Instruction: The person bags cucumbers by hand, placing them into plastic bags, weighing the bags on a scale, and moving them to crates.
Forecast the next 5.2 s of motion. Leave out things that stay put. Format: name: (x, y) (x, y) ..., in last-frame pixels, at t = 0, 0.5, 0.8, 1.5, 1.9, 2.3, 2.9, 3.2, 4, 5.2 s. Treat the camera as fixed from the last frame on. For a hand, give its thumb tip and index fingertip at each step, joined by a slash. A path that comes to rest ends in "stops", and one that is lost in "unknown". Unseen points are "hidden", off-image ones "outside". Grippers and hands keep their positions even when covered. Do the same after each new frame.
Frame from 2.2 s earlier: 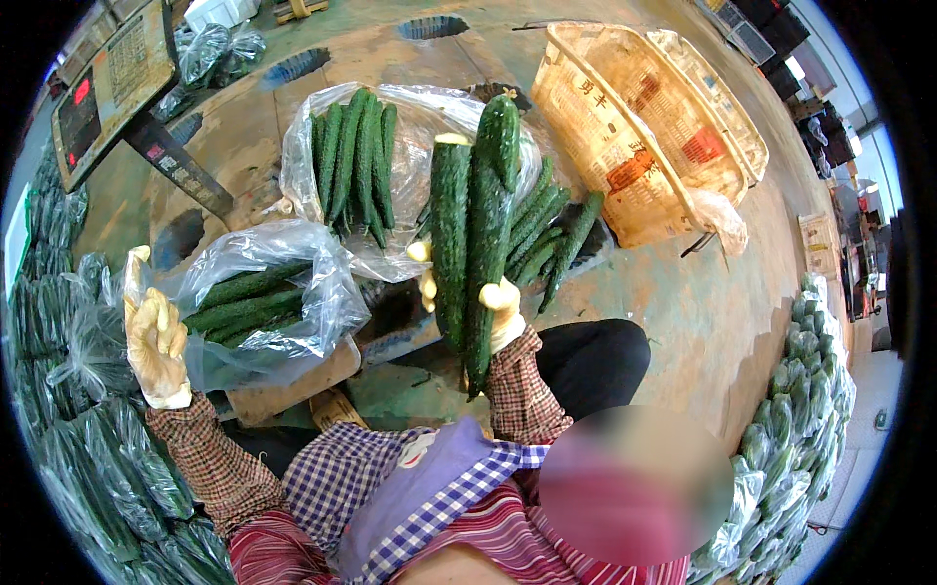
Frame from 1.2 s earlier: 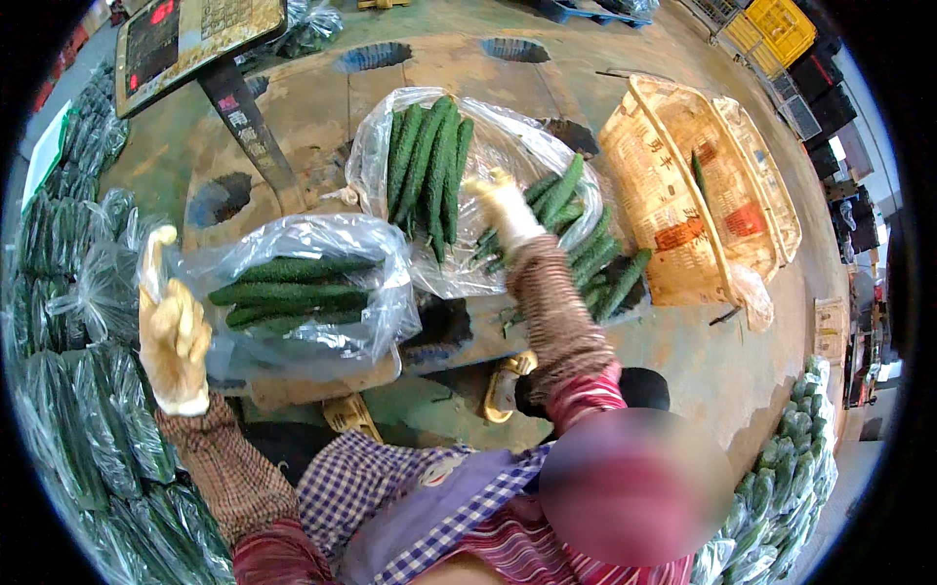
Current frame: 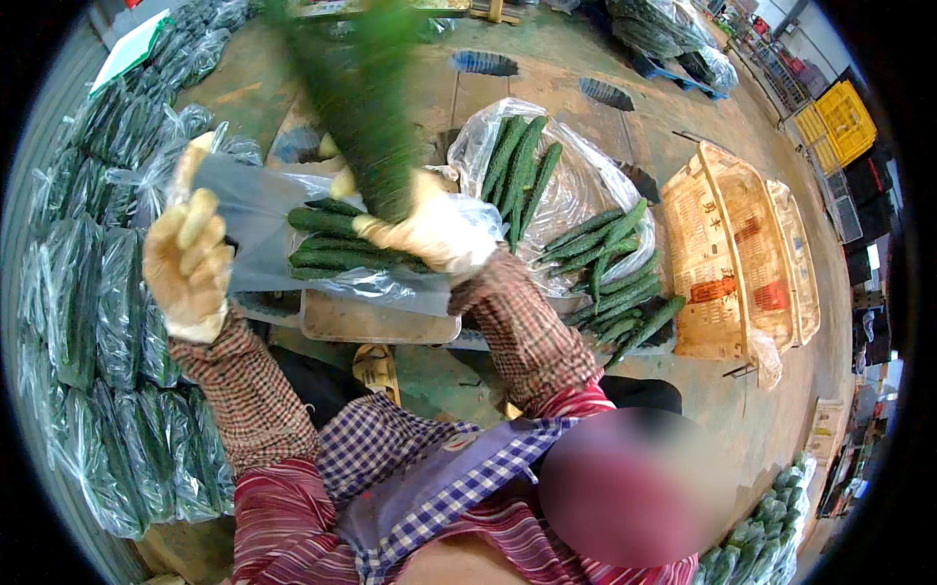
clear plastic bag of cucumbers: (334, 241) (388, 236) (403, 223) (405, 230) (413, 235) (376, 234) (321, 177) (371, 208) (386, 252) (391, 231)
bunch of green cucumbers: (366, 117) (371, 255) (371, 255) (371, 255) (371, 255) hidden hidden hidden hidden hidden
long green cucumber: hidden (527, 161) (521, 169) (527, 227) (645, 234) (568, 167) hidden hidden hidden hidden
pair of green cucumbers: hidden hidden hidden hidden hidden hidden hidden hidden (495, 161) (578, 195)
left hand: (173, 214)/(200, 148) (185, 230)/(187, 168) (240, 193)/(234, 146) (268, 190)/(263, 141) (282, 184)/(281, 140) (246, 191)/(256, 154) (105, 101)/(150, 65) (164, 139)/(179, 107) (215, 178)/(204, 146) (208, 185)/(204, 153)
right hand: (356, 235)/(348, 149) (507, 188)/(511, 183) (483, 210)/(509, 208) (530, 263)/(520, 248) (600, 269)/(611, 256) (502, 191)/(489, 150) (512, 161)/(502, 94) (595, 125)/(582, 120) (526, 186)/(543, 166) (578, 222)/(557, 194)

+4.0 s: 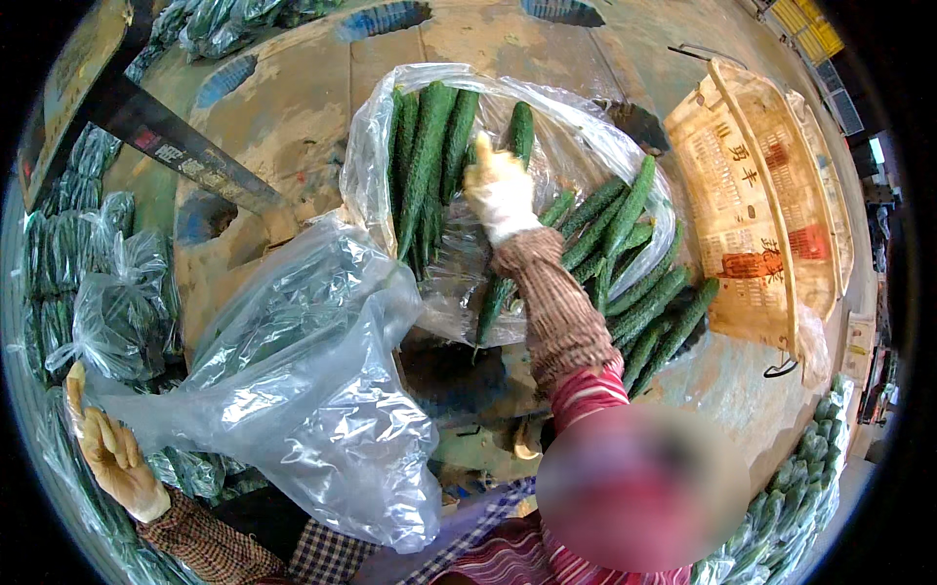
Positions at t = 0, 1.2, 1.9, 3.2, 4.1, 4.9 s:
clear plastic bag of cucumbers: (300, 373) (277, 383) (180, 485) (265, 357) (277, 357) (231, 451)
pair of green cucumbers: (432, 154) (550, 251) (185, 433) hidden hidden hidden
pair of green cucumbers: hidden hidden hidden (500, 221) (461, 141) (513, 457)
left hand: (90, 428)/(69, 380) (89, 448)/(71, 398) (103, 532)/(83, 476) (96, 455)/(86, 423) (110, 449)/(86, 404) (129, 524)/(99, 459)
right hand: (485, 177)/(502, 141) (552, 313)/(512, 247) (223, 434)/(157, 396) (528, 277)/(514, 259) (459, 181)/(475, 161) (577, 461)/(445, 378)

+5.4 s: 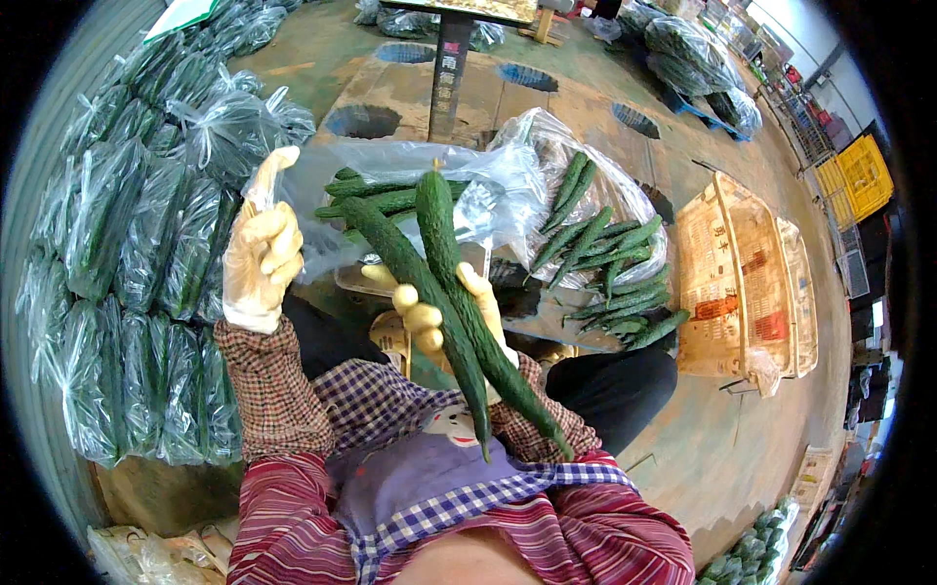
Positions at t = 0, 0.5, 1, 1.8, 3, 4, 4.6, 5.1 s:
clear plastic bag of cucumbers: (403, 202) (393, 200) (376, 206) (347, 248) (367, 252) (381, 222) (398, 218) (415, 200)
pair of green cucumbers: (447, 300) (406, 210) hidden hidden hidden hidden hidden hidden
bunch of green cucumbers: hidden hidden hidden hidden (547, 185) (604, 221) (389, 311) (413, 207)
left hand: (280, 215)/(289, 155) (238, 185)/(262, 132) (217, 119)/(240, 96) (287, 134)/(282, 110) (305, 138)/(312, 121) (298, 143)/(297, 114) (241, 223)/(267, 168) (248, 175)/(270, 137)
right hand: (472, 263)/(384, 272) (482, 171)/(483, 172) (573, 150)/(528, 143) (574, 166)/(570, 171) (537, 226)/(549, 208) (636, 229)/(603, 189) (400, 247)/(335, 269) (507, 202)/(506, 190)

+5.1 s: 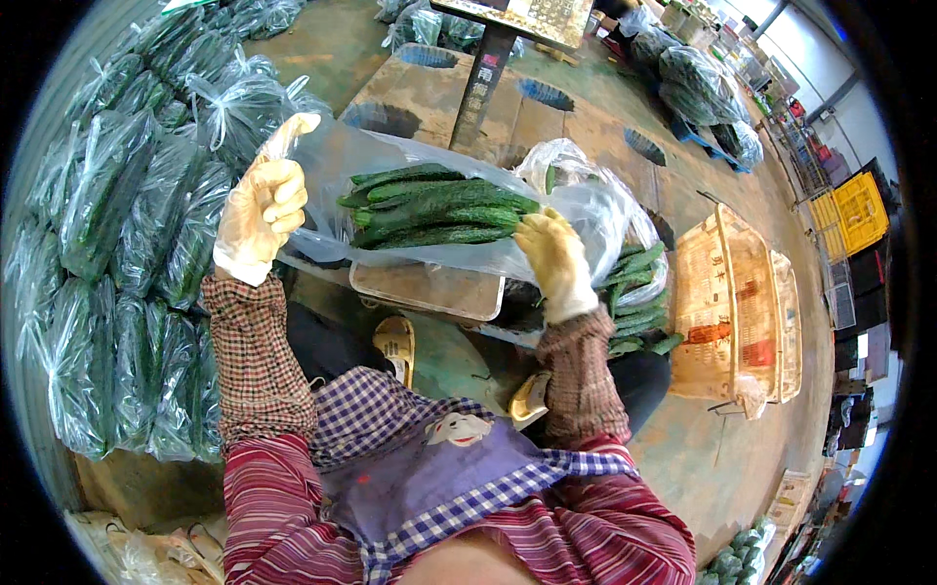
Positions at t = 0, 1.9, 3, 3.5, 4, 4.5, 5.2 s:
clear plastic bag of cucumbers: (432, 208) (248, 358) (286, 401) (275, 391) (275, 391) hidden hidden
clear plastic bag with handles: hidden hidden (366, 574) (265, 547) (210, 481) (244, 471) (552, 310)
right hand: (535, 221)/(531, 208) (270, 142)/(266, 143) (318, 288)/(300, 293) (316, 393)/(318, 400) (281, 535)/(268, 520) (347, 417)/(335, 418) (534, 301)/(542, 308)

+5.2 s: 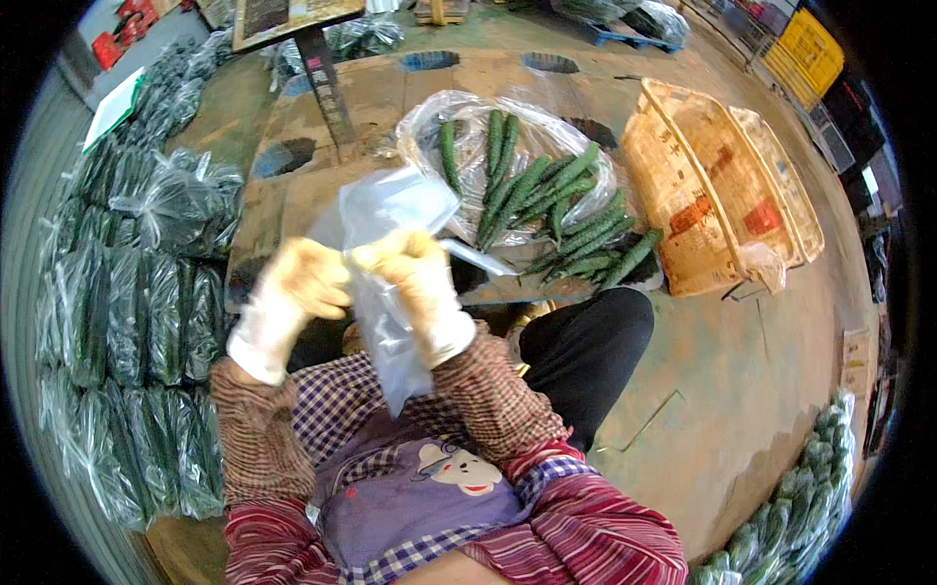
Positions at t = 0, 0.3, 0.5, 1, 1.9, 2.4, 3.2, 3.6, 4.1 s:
clear plastic bag with handles: (388, 256) (303, 258) (317, 229) (240, 120) (345, 239) (355, 226) (363, 221) (369, 226) (353, 225)
pair of dark green cucumbers: (630, 260) (630, 260) (630, 260) (630, 260) (618, 281) (603, 273) (616, 277) (605, 270) (539, 163)
left hand: (300, 252)/(312, 260) (173, 252)/(184, 245) (171, 185)/(179, 186) (93, 238)/(84, 215) (241, 165)/(249, 174) (258, 166)/(270, 175) (277, 170)/(283, 174) (274, 166)/(279, 171) (266, 158)/(277, 171)
right hand: (364, 255)/(380, 258) (426, 231)/(444, 232) (468, 226)/(490, 176) (391, 94)/(398, 64) (602, 265)/(604, 277) (597, 256)/(591, 257) (599, 270)/(595, 273) (596, 267)/(592, 250) (470, 183)/(493, 100)

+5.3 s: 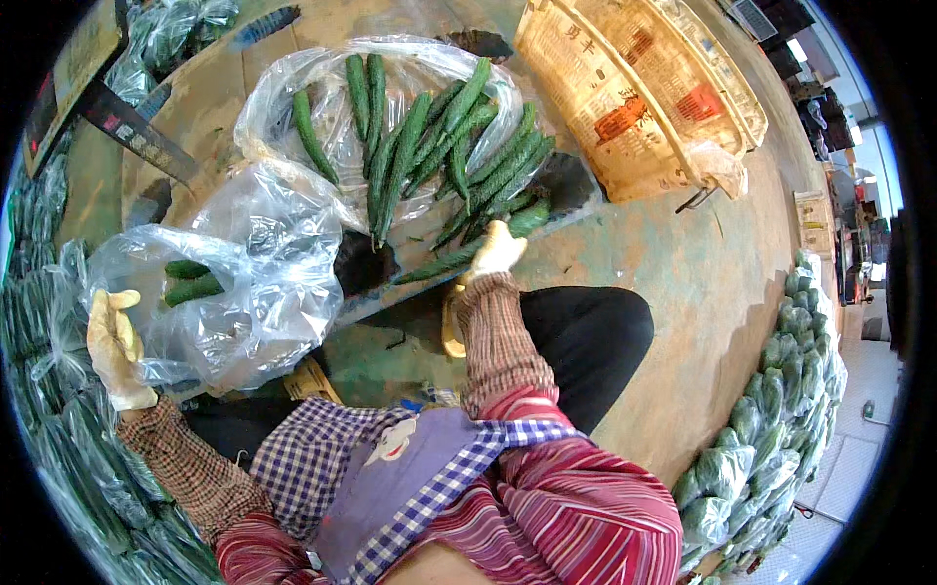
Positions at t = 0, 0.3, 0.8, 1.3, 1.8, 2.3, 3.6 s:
clear plastic bag with handles: (227, 285) (231, 274) (234, 276) (179, 310) (154, 338) (211, 290) (152, 374)
bunch of three cucumbers: (490, 234) (532, 195) (516, 195) (431, 134) (224, 267) (214, 258) (214, 258)
slender green cucumber: hidden hidden hidden hidden (486, 263) (518, 233) (180, 516)
left hand: (99, 292)/(125, 295) (106, 285)/(135, 292) (112, 282)/(140, 290) (79, 345)/(78, 282) (68, 410)/(54, 354) (79, 364)/(66, 318) (116, 413)/(91, 359)
right hand: (500, 221)/(517, 221) (539, 168)/(542, 169) (520, 159)/(516, 159) (395, 144)/(336, 40) (210, 308)/(165, 267) (485, 244)/(498, 249) (210, 359)/(179, 368)

